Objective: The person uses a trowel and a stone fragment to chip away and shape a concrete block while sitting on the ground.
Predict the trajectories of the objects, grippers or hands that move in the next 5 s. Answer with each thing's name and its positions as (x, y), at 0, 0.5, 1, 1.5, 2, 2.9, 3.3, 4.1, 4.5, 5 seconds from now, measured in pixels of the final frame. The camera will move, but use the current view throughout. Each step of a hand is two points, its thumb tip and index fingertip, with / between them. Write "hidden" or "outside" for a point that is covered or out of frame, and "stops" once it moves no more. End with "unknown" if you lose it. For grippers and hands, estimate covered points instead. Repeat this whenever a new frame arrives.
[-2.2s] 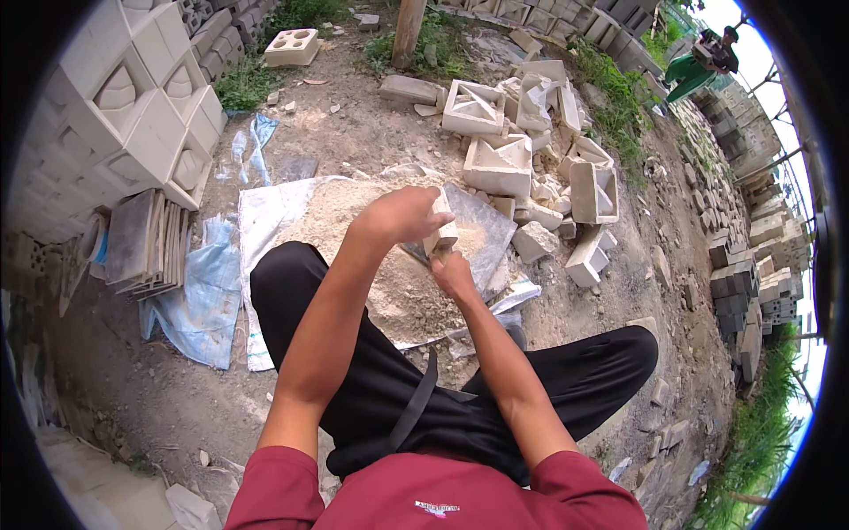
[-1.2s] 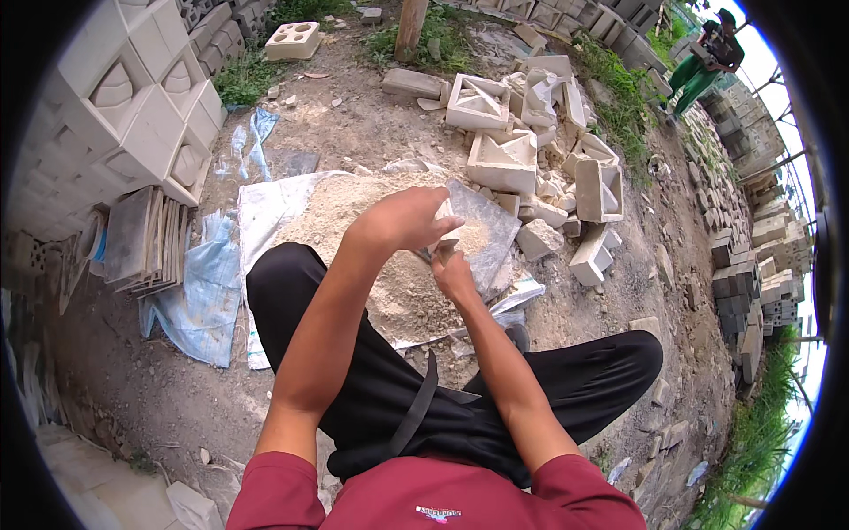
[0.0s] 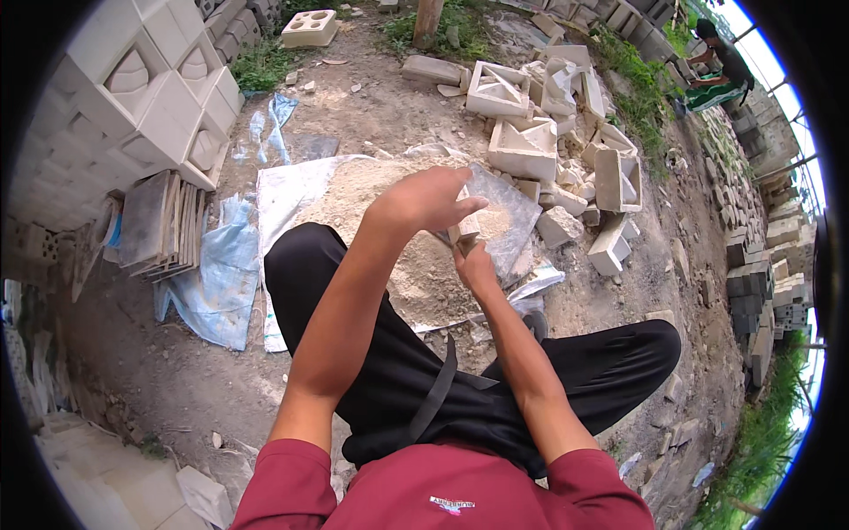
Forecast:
wooden mallet: (466, 223) (473, 208) (469, 193) (482, 199) (480, 206) (487, 204) (489, 203) (499, 195) (507, 197) (517, 187)
left hand: (483, 203)/(463, 182) (484, 196)/(466, 172) (476, 199)/(458, 175) (477, 202)/(457, 177) (475, 201)/(457, 177) (474, 208)/(456, 187) (478, 212)/(459, 190) (476, 204)/(456, 182) (479, 203)/(459, 181) (468, 195)/(447, 173)
right hand: (461, 242)/(479, 244) (469, 238)/(487, 241) (465, 224)/(478, 236) (475, 229)/(487, 238) (475, 236)/(490, 247) (484, 233)/(496, 245) (493, 231)/(504, 247) (500, 219)/(511, 238) (502, 222)/(506, 242) (514, 210)/(516, 231)

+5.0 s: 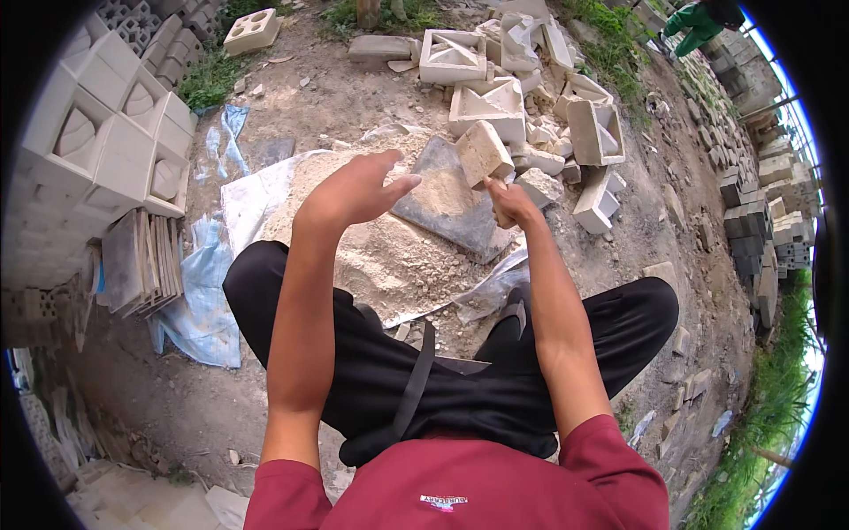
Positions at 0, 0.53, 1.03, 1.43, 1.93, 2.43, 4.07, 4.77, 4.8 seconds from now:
wooden mallet: (484, 155) (480, 181) (455, 172) (449, 175) (447, 172) (522, 153) (467, 99) (455, 132) (442, 127)
gray square tile: (451, 197) (451, 197) (451, 197) (451, 197) (451, 197) (451, 197) (435, 185) (455, 213) (443, 213)
left hand: (417, 180)/(396, 158) (426, 172)/(403, 151) (429, 183)/(409, 162) (427, 182)/(406, 159) (425, 178)/(404, 157) (404, 187)/(381, 165) (421, 177)/(400, 153) (430, 144)/(432, 121) (426, 144)/(431, 122)
right hand: (484, 180)/(491, 202) (473, 228)/(485, 231) (455, 205)/(473, 206) (450, 213)/(470, 213) (452, 210)/(468, 217) (500, 183)/(509, 190) (486, 158)/(498, 139) (474, 179)/(477, 142) (471, 179)/(474, 142)

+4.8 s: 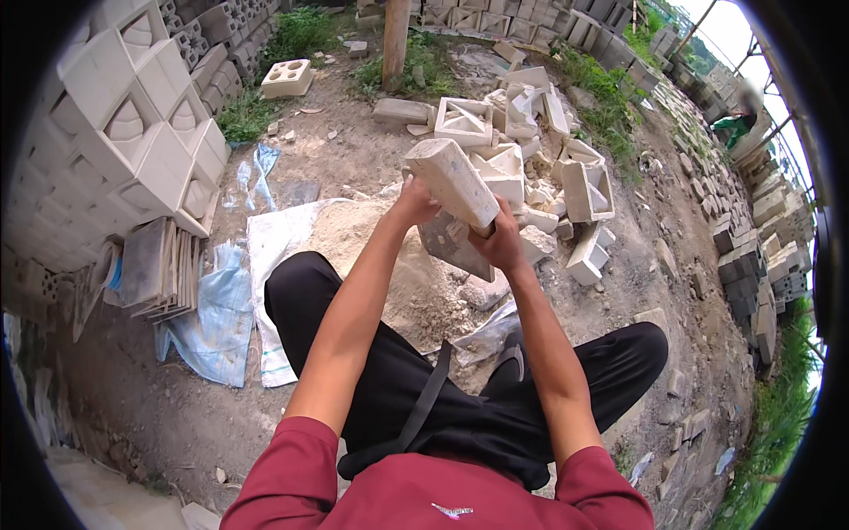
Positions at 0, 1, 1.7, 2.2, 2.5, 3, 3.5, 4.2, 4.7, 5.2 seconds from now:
wooden mallet: (454, 184) (447, 224) (476, 220) (500, 225) (446, 231) (474, 228) (555, 203) (552, 189) (568, 232) (560, 263)
gray square tile: (454, 242) (429, 204) (429, 210) (425, 213) (402, 214) (421, 211) (481, 237) (483, 220) (481, 251) (467, 258)
left hand: (439, 200)/(444, 182) (416, 183)/(400, 172) (405, 184)/(389, 183) (400, 186)/(385, 184) (382, 186)/(367, 182) (396, 182)/(383, 180) (466, 214)/(469, 199) (466, 193)/(472, 172) (415, 227)/(404, 219) (413, 269)/(402, 269)
right hand: (476, 228)/(479, 197) (449, 273)/(460, 264) (447, 268)/(456, 262) (457, 257)/(463, 256) (441, 277)/(450, 273) (461, 273)/(471, 272) (518, 246)/(530, 235) (501, 225)/(525, 215) (524, 239)/(534, 250) (518, 256)/(522, 267)

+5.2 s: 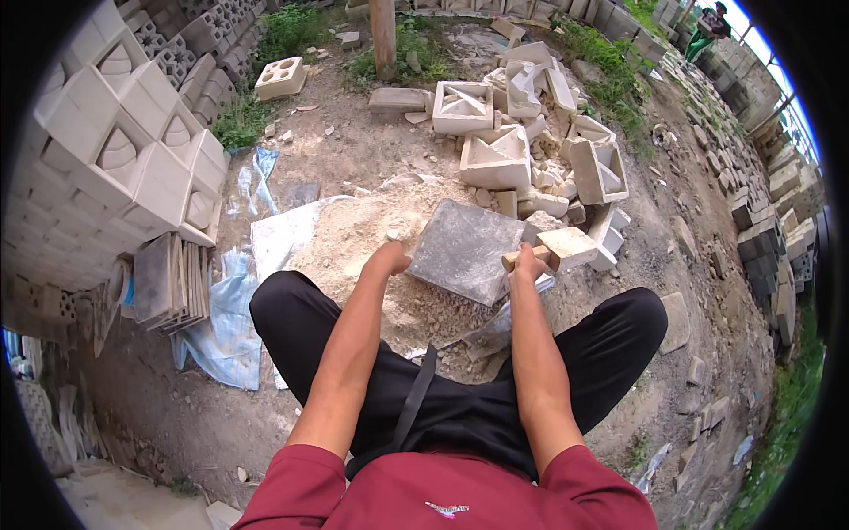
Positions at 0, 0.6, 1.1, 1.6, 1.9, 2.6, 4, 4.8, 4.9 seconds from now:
wooden mallet: (566, 248) (538, 238) (528, 229) (505, 226) (503, 220) (470, 222) stops
gray square tile: (466, 250) (464, 243) (475, 227) stops
small cream stone fragment: hidden (390, 234) (409, 237) (429, 241) (440, 244) (447, 251) (441, 248) stops
left hand: (412, 264)/(402, 265) (434, 255)/(428, 259) (402, 238)/(385, 216) (430, 239)/(413, 213) (444, 256)/(430, 232) (442, 255)/(430, 251) (436, 252)/(426, 249) (431, 249)/(422, 247) (430, 250)/(422, 247)
right hand: (521, 243)/(526, 253) (500, 255)/(507, 260) (494, 257)/(510, 259) (490, 268)/(505, 259) (492, 265)/(506, 258) (466, 266)/(480, 258) stops

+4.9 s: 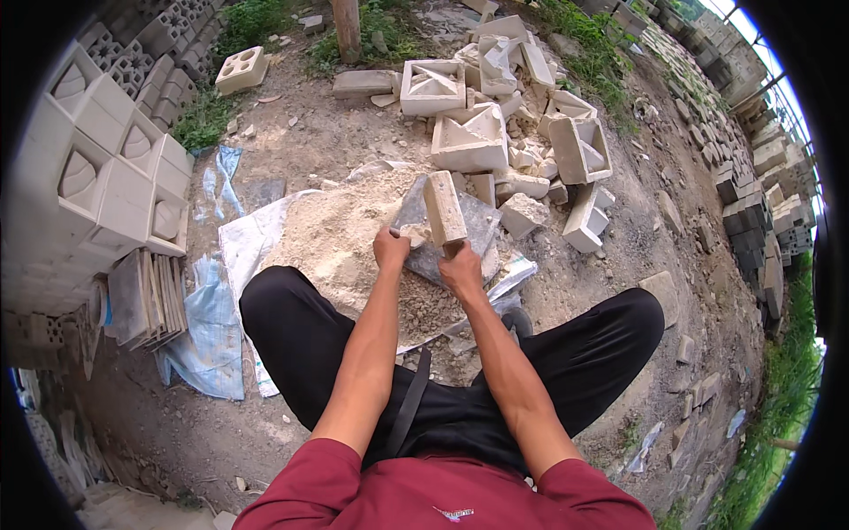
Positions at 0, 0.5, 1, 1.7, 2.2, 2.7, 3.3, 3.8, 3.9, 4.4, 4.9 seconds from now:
wooden mallet: (444, 209) (438, 216) (445, 223) (464, 204) (488, 205) (502, 198) (448, 210) (440, 213) (438, 208) (433, 220) (431, 221)
right hand: (447, 258)/(462, 248) (446, 266)/(460, 253) (445, 267)/(462, 255) (459, 249)/(473, 244) (493, 249)/(504, 240) (508, 241)/(519, 231) (463, 254)/(474, 239) (447, 259)/(463, 246) (447, 258)/(462, 245) (440, 260)/(458, 248) (443, 264)/(456, 250)

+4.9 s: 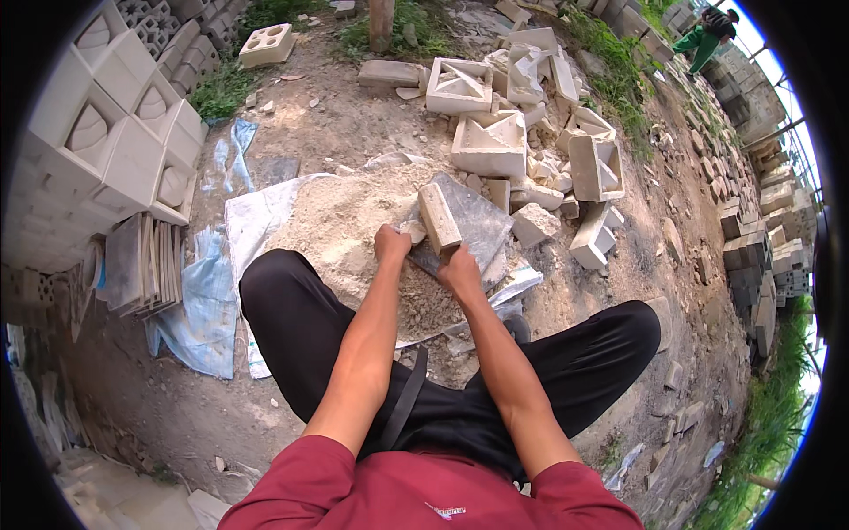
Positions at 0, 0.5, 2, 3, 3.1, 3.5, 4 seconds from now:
right hand: (447, 264)/(461, 251) (447, 255)/(466, 244) (435, 261)/(456, 251) stops

